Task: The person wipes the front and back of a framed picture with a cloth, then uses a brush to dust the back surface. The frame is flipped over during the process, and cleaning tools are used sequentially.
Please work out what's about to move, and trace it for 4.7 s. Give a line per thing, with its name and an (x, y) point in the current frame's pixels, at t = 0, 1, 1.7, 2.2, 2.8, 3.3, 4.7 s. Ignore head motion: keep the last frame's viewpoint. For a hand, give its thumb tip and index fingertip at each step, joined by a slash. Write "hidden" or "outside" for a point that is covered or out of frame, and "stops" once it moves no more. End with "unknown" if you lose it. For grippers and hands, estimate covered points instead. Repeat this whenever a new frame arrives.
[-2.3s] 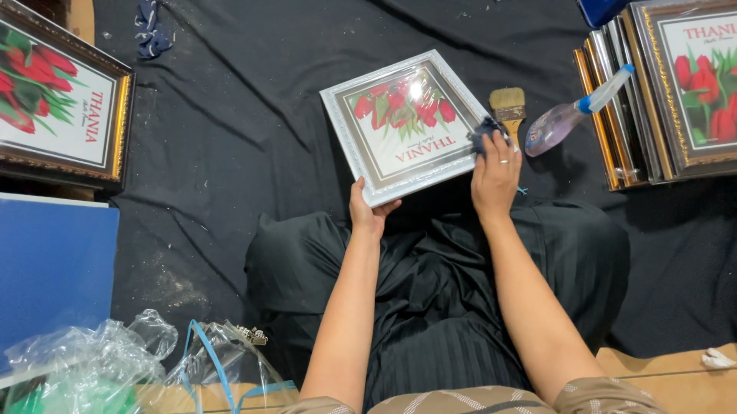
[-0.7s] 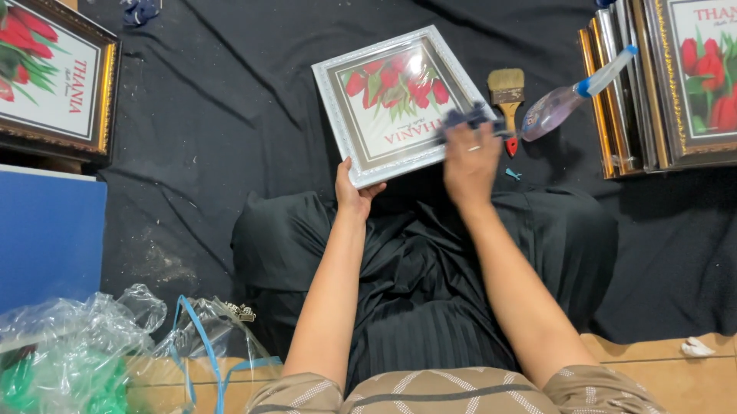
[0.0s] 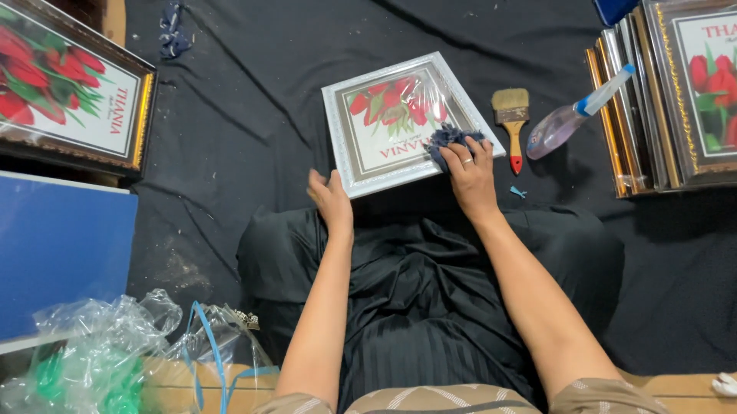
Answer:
white picture frame: (402, 120) (394, 121) (385, 128) (382, 128) (385, 120) (386, 112) (399, 123)
dark blue wiping cloth: (453, 143) (463, 148) (474, 145) (370, 158) (361, 122) (358, 58) (376, 165)
left hand: (335, 173)/(313, 173) (388, 194)/(369, 158) (319, 162)/(332, 163) (330, 164)/(332, 160) (347, 160)/(340, 162) (350, 161)/(346, 166) (350, 161)/(355, 166)
right hand: (453, 161)/(442, 149) (468, 177)/(461, 159) (467, 160)/(471, 145) (366, 184)/(361, 156) (364, 144)/(366, 115) (350, 78)/(353, 48) (370, 219)/(365, 169)

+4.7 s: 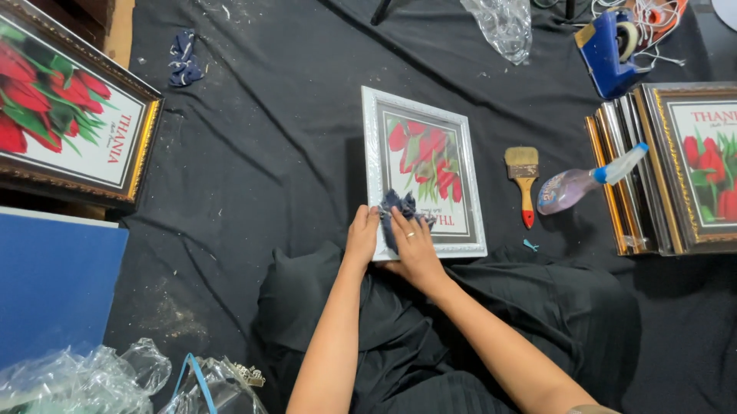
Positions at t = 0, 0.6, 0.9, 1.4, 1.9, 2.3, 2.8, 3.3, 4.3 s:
white picture frame: (424, 175) (504, 134) (473, 169) (425, 188) (402, 171) (409, 170) (423, 170) stops
dark blue wiping cloth: (398, 214) hidden hidden hidden (494, 214) (500, 211) (515, 197) (431, 213) (489, 207)
left hand: (374, 210)/(373, 212) (392, 220)/(386, 215) (365, 204)/(354, 225) (348, 199)/(351, 192) (358, 194)/(354, 190) (371, 194)/(367, 192) (376, 195)/(386, 209) (354, 204)/(399, 207) (338, 210)/(397, 205)
right hand: (388, 268)/(390, 218) (553, 157)/(571, 145) (614, 169)/(586, 153) (536, 166)/(519, 174) (476, 212)/(483, 206) (487, 212)/(497, 204) (508, 209)/(517, 204) (417, 237)/(417, 216) (474, 229)/(476, 208)

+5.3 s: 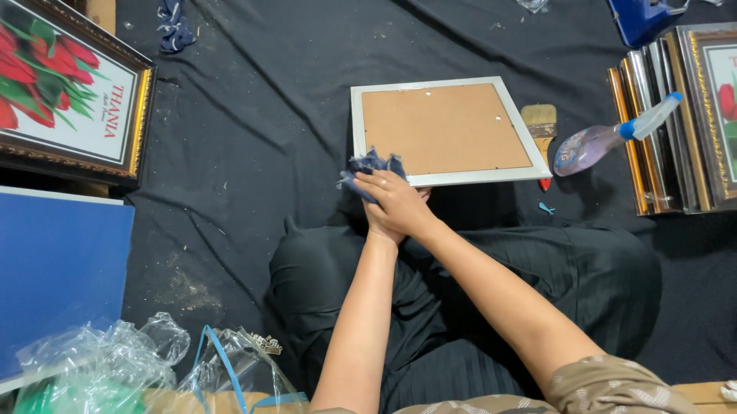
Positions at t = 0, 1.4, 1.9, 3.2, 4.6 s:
white picture frame: (441, 128) (433, 125) (420, 126) (459, 131) (452, 130)
dark blue wiping cloth: (370, 173) (491, 170) (478, 181) (507, 202) (444, 189)
left hand: (350, 179)/(396, 171) (352, 171)/(392, 168) (433, 176)/(420, 175) (414, 168)/(410, 176) (397, 179)/(411, 193)
right hand: (369, 202)/(352, 182) (489, 202)/(483, 172) (477, 208)/(477, 185) (515, 169)/(504, 167) (433, 218)/(426, 196)

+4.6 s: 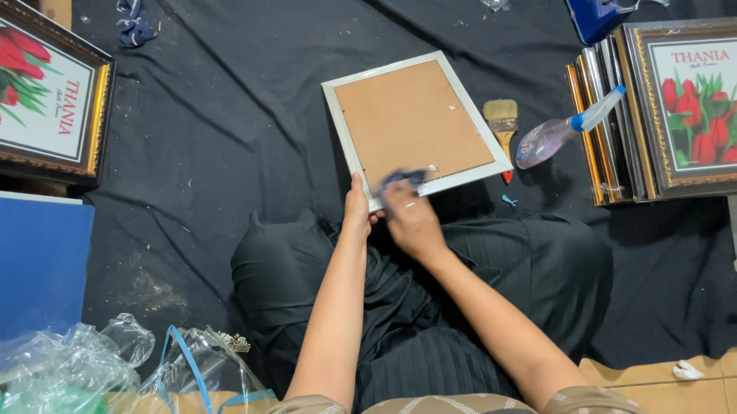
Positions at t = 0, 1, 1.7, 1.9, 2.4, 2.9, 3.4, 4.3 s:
white picture frame: (410, 125) (408, 121) (408, 119) (408, 123) (408, 121) (405, 122) (408, 119) (374, 127)
dark blue wiping cloth: (402, 183) (431, 171) (378, 184) (429, 170) (452, 162) (435, 175) (493, 177) (461, 187)
left hand: (358, 174)/(374, 188) (351, 170)/(371, 187) (355, 163)/(357, 181) (351, 169)/(371, 184) (350, 167)/(371, 183) (348, 166)/(364, 183) (327, 163)/(363, 177) (380, 190)/(373, 170)
right hand: (392, 212)/(384, 190) (431, 198)/(422, 178) (378, 220)/(365, 196) (435, 198)/(422, 176) (441, 191)/(445, 169) (439, 202)/(427, 186) (489, 156)/(491, 161) (473, 170)/(469, 172)

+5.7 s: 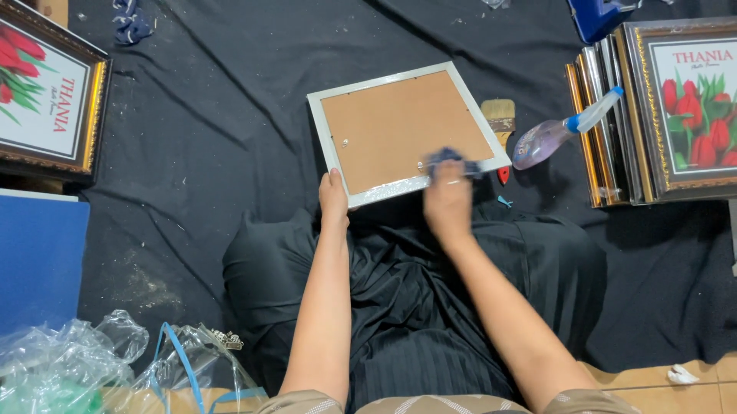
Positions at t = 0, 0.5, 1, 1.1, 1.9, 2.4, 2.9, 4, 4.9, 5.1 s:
white picture frame: (404, 129) (402, 128) (402, 128) (402, 127) (395, 126) (400, 117) (409, 114) (383, 113) (389, 114) (392, 114)
dark blue wiping cloth: (448, 164) (455, 164) (432, 165) (475, 160) (495, 156) (492, 184) (426, 210) (503, 152) (403, 169) (414, 163)
left hand: (333, 167)/(329, 173) (335, 166)/(333, 169) (332, 167)/(332, 170) (332, 168)/(331, 171) (329, 161)/(328, 167) (288, 162)/(319, 155) (409, 181)/(389, 167) (374, 154)/(349, 152) (347, 159)/(344, 153) (347, 160)/(345, 155)
right hand: (431, 184)/(442, 164) (448, 186)/(449, 167) (438, 188)/(427, 169) (470, 179)/(470, 163) (484, 147)/(492, 147) (487, 157)/(488, 161) (428, 183)/(441, 182) (514, 147)/(510, 148) (411, 198)/(398, 176) (432, 184)/(417, 165)

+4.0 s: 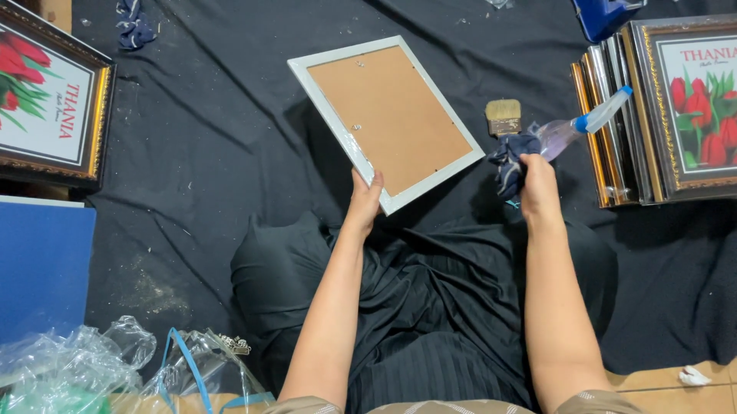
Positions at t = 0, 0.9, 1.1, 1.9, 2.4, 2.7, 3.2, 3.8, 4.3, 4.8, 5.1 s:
white picture frame: (389, 120) (395, 120) (398, 120) (390, 122) (364, 116) (385, 108) (397, 112) (402, 121) stops
dark blue wiping cloth: (514, 160) (413, 179) (425, 173) (498, 168) (489, 182) stops
wooden paintbrush with red tip: (504, 129) (504, 129) (504, 129) (504, 129) (505, 128) (508, 124) (511, 113) (519, 137) (362, 158) (363, 145) (483, 127)
left hand: (380, 161)/(356, 159) (353, 165)/(350, 159) (353, 166)/(350, 161) (366, 168)/(350, 156) (379, 170)/(359, 168) (416, 164)/(391, 176) (436, 179)/(429, 187) (339, 151)/(319, 152) (330, 159)/(311, 148) (326, 153)/(305, 146) (333, 151)/(306, 145)
right hand: (521, 152)/(517, 152) (418, 204)/(405, 182) (439, 190)/(424, 172) (500, 177)/(503, 164) (500, 162)/(506, 154) (499, 167)/(507, 156) (496, 155)/(507, 153) (512, 141)/(519, 148) (370, 161)/(373, 158) (377, 154)/(384, 160) (494, 132)/(502, 145)

